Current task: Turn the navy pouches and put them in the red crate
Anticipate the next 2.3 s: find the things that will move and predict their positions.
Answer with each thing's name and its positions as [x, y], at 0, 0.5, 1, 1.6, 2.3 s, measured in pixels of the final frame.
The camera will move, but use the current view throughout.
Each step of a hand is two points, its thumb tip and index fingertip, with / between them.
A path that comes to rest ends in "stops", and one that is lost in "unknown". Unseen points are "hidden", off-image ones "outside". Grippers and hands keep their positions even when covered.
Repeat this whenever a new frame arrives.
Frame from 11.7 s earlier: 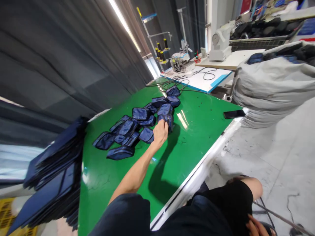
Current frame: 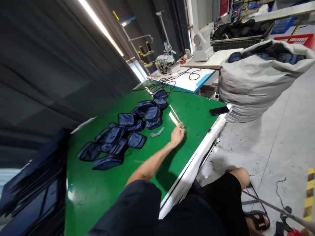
navy pouch: [153, 114] [151, 113] [207, 139] outside outside
left hand: [183, 130]/[182, 124] [157, 118]/[155, 116] [202, 130]/[197, 132] [277, 225]/[265, 223] outside

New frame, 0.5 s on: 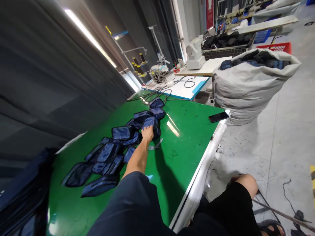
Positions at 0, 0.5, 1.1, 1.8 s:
navy pouch: [150, 125] [216, 151] outside hidden
left hand: [156, 129]/[154, 127] [208, 141]/[201, 143] outside outside

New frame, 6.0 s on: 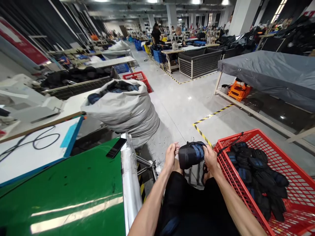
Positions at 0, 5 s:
left hand: [178, 142]/[179, 143] [175, 173]/[178, 177]
right hand: [204, 146]/[201, 147] [182, 184]/[187, 192]

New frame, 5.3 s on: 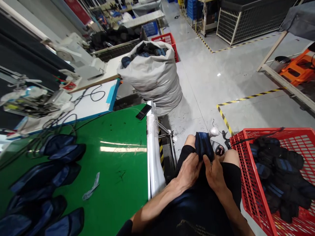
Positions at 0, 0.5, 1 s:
navy pouch: [204, 147] [203, 149] [215, 169]
left hand: [201, 159]/[197, 167] [203, 153]/[206, 161] [207, 168]/[207, 178]
right hand: [205, 157]/[205, 150] [206, 159]/[206, 149] [227, 162]/[221, 163]

